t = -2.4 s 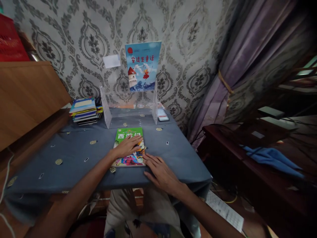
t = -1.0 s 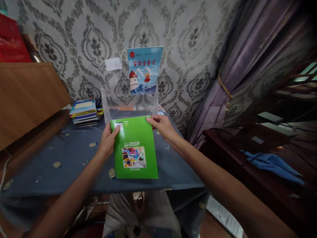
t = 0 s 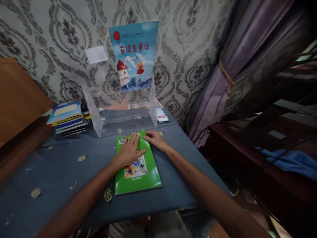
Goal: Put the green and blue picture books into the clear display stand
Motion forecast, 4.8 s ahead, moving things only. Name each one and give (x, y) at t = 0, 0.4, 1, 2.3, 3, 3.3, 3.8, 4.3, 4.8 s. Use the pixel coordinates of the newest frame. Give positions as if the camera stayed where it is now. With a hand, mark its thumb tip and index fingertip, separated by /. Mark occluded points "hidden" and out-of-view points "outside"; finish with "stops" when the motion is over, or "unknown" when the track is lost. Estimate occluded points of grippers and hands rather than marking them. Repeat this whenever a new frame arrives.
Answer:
left hand: (146, 150)/(140, 136) (145, 149)/(141, 135) (138, 145)/(135, 135) (154, 189)/(157, 174) (152, 182)/(156, 177) (154, 189)/(155, 178) (137, 134)/(138, 137) (134, 132)/(137, 133) (136, 133)/(139, 134)
right hand: (142, 137)/(141, 138) (142, 137)/(142, 135) (147, 136)/(145, 132) (146, 136)/(142, 130) (153, 168)/(149, 156) (152, 177)/(147, 159) (144, 152)/(143, 140) (142, 143)/(146, 128) (143, 143)/(145, 128)

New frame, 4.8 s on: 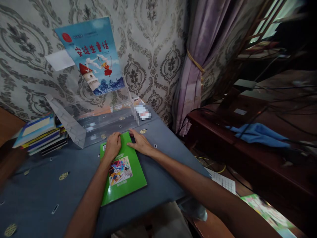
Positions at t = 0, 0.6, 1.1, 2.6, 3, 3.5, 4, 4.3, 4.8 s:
left hand: (119, 137)/(122, 137) (119, 135)/(122, 134) (119, 136)/(121, 135) (122, 142)/(131, 138) (124, 143)/(131, 137) (106, 153)/(110, 145) stops
right hand: (127, 145)/(127, 129) (127, 142)/(126, 134) (128, 141)/(123, 135) (130, 142)/(127, 137) (128, 143)/(127, 135) (128, 143)/(128, 135) (122, 160)/(120, 154) (107, 221)/(96, 213) (122, 155)/(120, 144)

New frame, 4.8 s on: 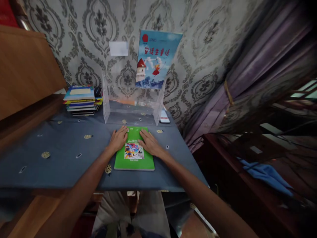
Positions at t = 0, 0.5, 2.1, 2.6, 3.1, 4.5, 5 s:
green Journey to the West picture book: (135, 147) (135, 147) (133, 146) (137, 140) (140, 138) (152, 66) (153, 74)
left hand: (126, 134)/(129, 129) (126, 135)/(129, 130) (109, 138)/(118, 138) (126, 120)/(127, 134) (124, 127)/(128, 128) (141, 72)/(140, 60) (141, 80)/(141, 71)
right hand: (138, 140)/(138, 132) (141, 136)/(143, 128) (155, 146)/(147, 142) (162, 123)/(144, 124) unknown

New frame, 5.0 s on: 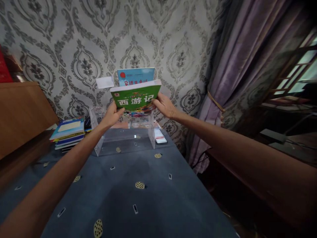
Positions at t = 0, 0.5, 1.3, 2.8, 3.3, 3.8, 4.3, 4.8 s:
left hand: (125, 109)/(125, 101) (125, 106)/(125, 103) (124, 108)/(124, 107) (124, 108)/(124, 104) (124, 110)/(122, 104) (123, 112)/(121, 106) (79, 131)/(71, 123) (69, 135)/(72, 131)
right hand: (152, 100)/(147, 98) (150, 100)/(150, 100) (150, 107)/(146, 104) (149, 103)/(146, 96) (151, 112)/(148, 102) unknown

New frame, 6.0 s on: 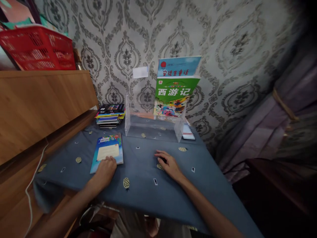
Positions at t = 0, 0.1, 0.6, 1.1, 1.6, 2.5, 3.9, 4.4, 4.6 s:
blue carp picture book: (108, 151) (111, 155) (139, 166) (161, 174) (151, 160) (147, 167) stops
left hand: (108, 165)/(113, 159) (111, 169)/(116, 162) (139, 189)/(145, 178) (151, 202)/(162, 187) (138, 160)/(139, 155) (144, 148)/(147, 145) (126, 146)/(123, 141) (106, 145)/(101, 143) (104, 145)/(99, 144)
right hand: (158, 158)/(153, 156) (158, 158)/(153, 156) (158, 156)/(153, 153) (172, 148)/(169, 152) (182, 145)/(177, 143) (162, 170)/(158, 169) (159, 155)/(156, 147) (180, 152)/(178, 146) (196, 154)/(195, 148)

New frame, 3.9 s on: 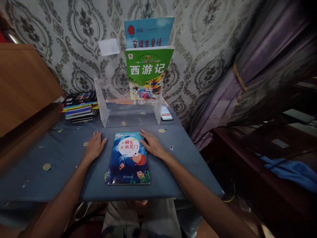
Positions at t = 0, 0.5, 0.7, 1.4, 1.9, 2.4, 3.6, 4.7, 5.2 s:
blue carp picture book: (129, 156) (129, 156) (129, 156) (129, 155) (134, 147) (126, 149) (127, 150) stops
left hand: (106, 139)/(102, 134) (81, 143)/(75, 141) (78, 144)/(73, 143) (129, 152)/(125, 142) (128, 141)/(127, 135) (126, 135)/(127, 133) (139, 134)/(137, 136) (136, 141)/(137, 135) (137, 138)/(135, 131)
right hand: (141, 141)/(138, 133) (160, 134)/(158, 129) (174, 132)/(173, 128) (147, 137)/(141, 132) (143, 136)/(139, 128) (145, 135)/(141, 132) (150, 131)/(147, 121) (144, 136)/(140, 130) (142, 139)/(137, 132)

